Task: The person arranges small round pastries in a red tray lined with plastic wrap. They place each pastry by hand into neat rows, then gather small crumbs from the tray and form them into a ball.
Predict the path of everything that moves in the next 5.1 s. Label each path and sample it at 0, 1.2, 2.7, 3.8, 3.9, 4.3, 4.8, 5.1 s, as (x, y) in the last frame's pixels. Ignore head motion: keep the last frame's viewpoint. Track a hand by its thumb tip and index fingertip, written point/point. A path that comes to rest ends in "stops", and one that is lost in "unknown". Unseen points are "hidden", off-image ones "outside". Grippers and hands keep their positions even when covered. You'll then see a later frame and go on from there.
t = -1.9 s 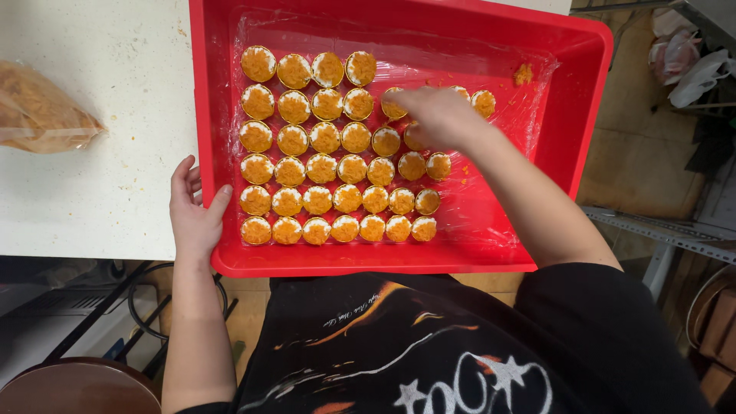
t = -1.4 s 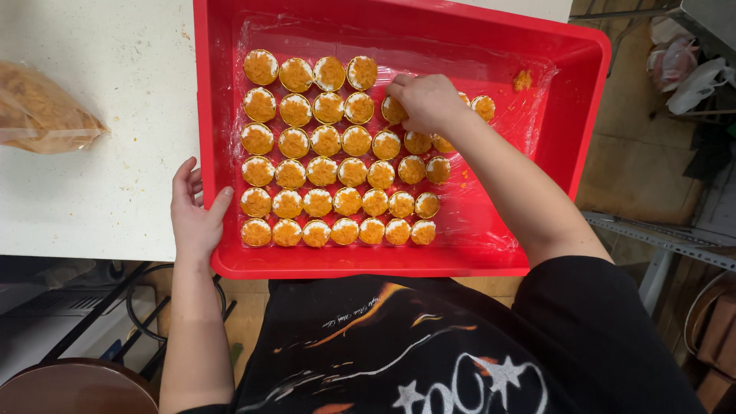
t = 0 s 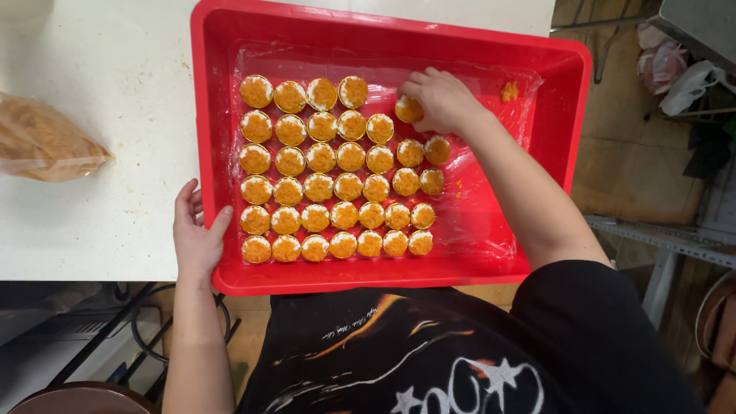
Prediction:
round pastry with orange topping: (409, 108) (381, 94) stops
round pastry with orange topping: (470, 121) (470, 121) hidden (423, 90) (418, 91) (411, 91) stops
left hand: (230, 210)/(195, 180) (222, 205)/(188, 177) (218, 208)/(184, 179) (217, 210)/(183, 182) (217, 211)/(183, 182) (216, 210)/(183, 182) (208, 195)/(177, 167) (210, 185)/(181, 158)
right hand: (420, 128)/(403, 94) (461, 128)/(442, 85) (430, 133)/(403, 98) (427, 113)/(410, 76) (423, 113)/(404, 78) (433, 108)/(410, 67) (413, 246)/(433, 213) (396, 243)/(420, 217)

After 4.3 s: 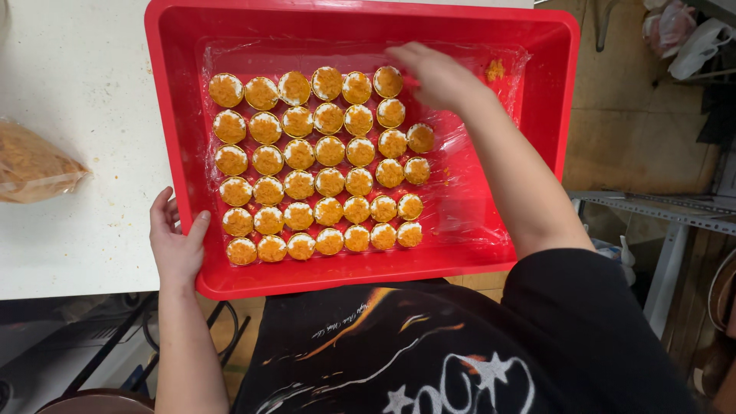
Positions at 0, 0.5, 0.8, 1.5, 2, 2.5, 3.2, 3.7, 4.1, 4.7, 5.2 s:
round pastry with orange topping: (409, 235) (409, 235) (406, 229) (411, 224) (443, 213) (244, 54) (241, 59) (226, 48) stops
round pastry with orange topping: (409, 207) (409, 207) (409, 207) (409, 207) (409, 207) (409, 207) (409, 207) (409, 207) (420, 198) (434, 177) (281, 53)
left hand: (207, 215)/(171, 189) (197, 200)/(163, 175) (198, 191)/(166, 165) (220, 192)/(193, 165) (244, 201)/(216, 172) (266, 209)/(236, 179) (268, 216)/(241, 186) (243, 212)/(216, 182) (225, 205)/(198, 175) (240, 209)/(213, 178) (257, 214)/(229, 184)
right hand: (419, 94)/(391, 53) (409, 238)/(428, 202) (391, 235)/(415, 207) (404, 227)/(437, 192) (436, 211)/(477, 173) (283, 56)/(242, 13) (268, 61)/(236, 30) (444, 123)/(456, 95) (417, 215)/(439, 181) (432, 188)/(451, 161) (322, 73)/(295, 30)

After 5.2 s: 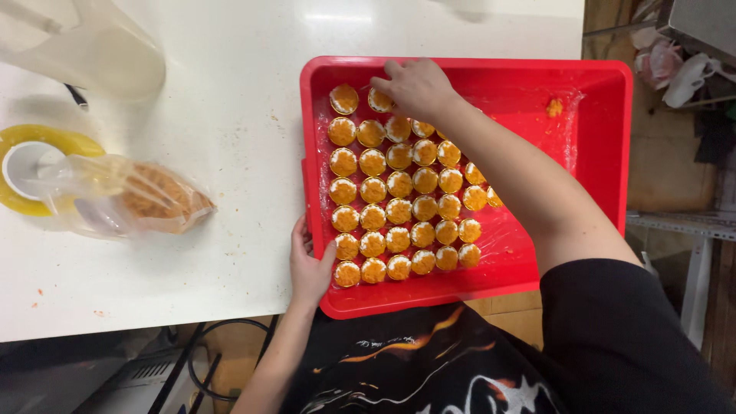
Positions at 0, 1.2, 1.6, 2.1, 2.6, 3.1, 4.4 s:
round pastry with orange topping: (495, 197) (495, 197) (495, 197) (519, 195) (426, 91) (403, 96) (404, 97)
round pastry with orange topping: (500, 165) (500, 165) (500, 165) (500, 165) (500, 165) (500, 165) (481, 107)
left hand: (334, 241)/(307, 214) (323, 243)/(298, 215) (314, 236)/(289, 208) (315, 236)/(289, 208) (326, 240)/(300, 212) (332, 242)/(305, 215) (319, 239)/(293, 212)
right hand: (394, 114)/(373, 79) (468, 109)/(473, 80) (475, 207)/(500, 171) (493, 199)/(511, 179) (402, 101)/(426, 79) (384, 102)/(417, 94) (453, 117)/(478, 96)

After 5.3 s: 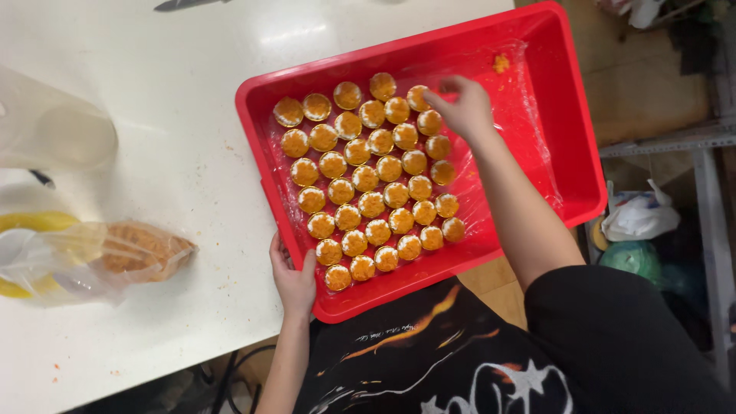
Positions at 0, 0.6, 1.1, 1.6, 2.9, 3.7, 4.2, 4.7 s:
left hand: (311, 250)/(283, 230) (280, 242)/(253, 223) (250, 246)/(216, 237) (250, 275)/(211, 270) (261, 309)/(226, 304) (262, 300)/(228, 293) (273, 294)/(253, 286) (458, 229)/(455, 224)
right hand: (424, 95)/(441, 83) (522, 175)/(469, 179) (515, 159)/(504, 174) (476, 175)/(471, 149) (481, 63)/(484, 61) (458, 187)/(455, 175) (478, 157)/(478, 154) (469, 159)/(469, 150)

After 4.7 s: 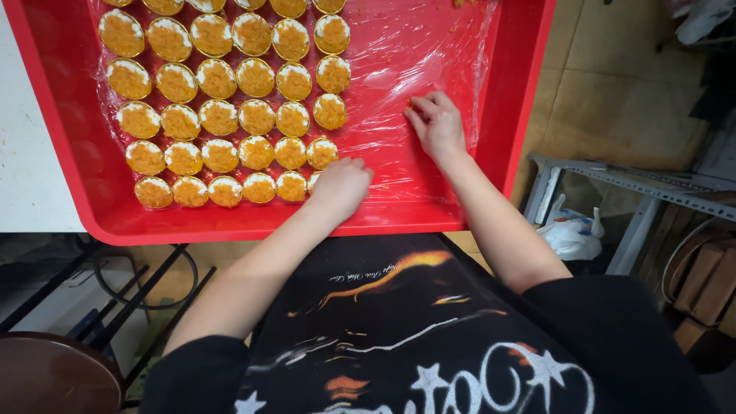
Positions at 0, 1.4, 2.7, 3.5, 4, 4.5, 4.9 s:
left hand: (364, 186)/(364, 179) (385, 186)/(382, 180) (388, 210)/(385, 195) (388, 210)/(384, 194) (386, 207)/(384, 193) (385, 206)/(383, 192) (317, 187)/(315, 176)
right hand: (409, 111)/(412, 101) (378, 14)/(372, 2) outside outside (447, 40)/(459, 25) outside (427, 112)/(428, 101)

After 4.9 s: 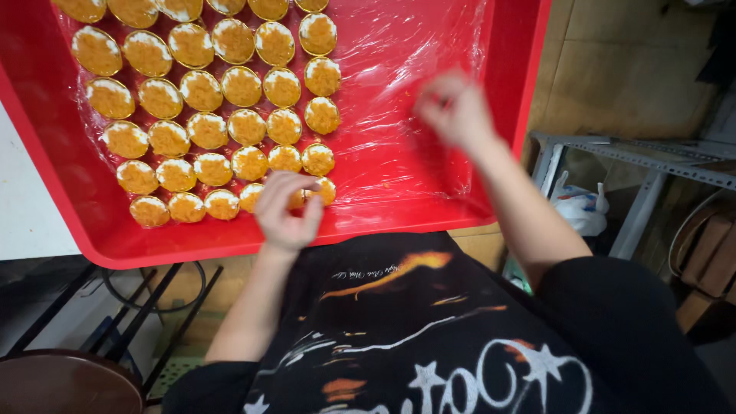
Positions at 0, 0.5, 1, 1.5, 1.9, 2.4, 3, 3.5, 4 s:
left hand: (315, 191)/(312, 181) (288, 169)/(279, 158) (291, 164)/(281, 153) (293, 163)/(283, 153) (294, 166)/(285, 155) (292, 168)/(283, 157) (286, 171)/(279, 160) stops
right hand: (423, 103)/(423, 91) (391, 184)/(384, 177) (357, 150)/(352, 143) (370, 107)/(373, 102) (361, 74)/(367, 71) (418, 77)/(421, 74) (409, 74)/(413, 70) outside outside

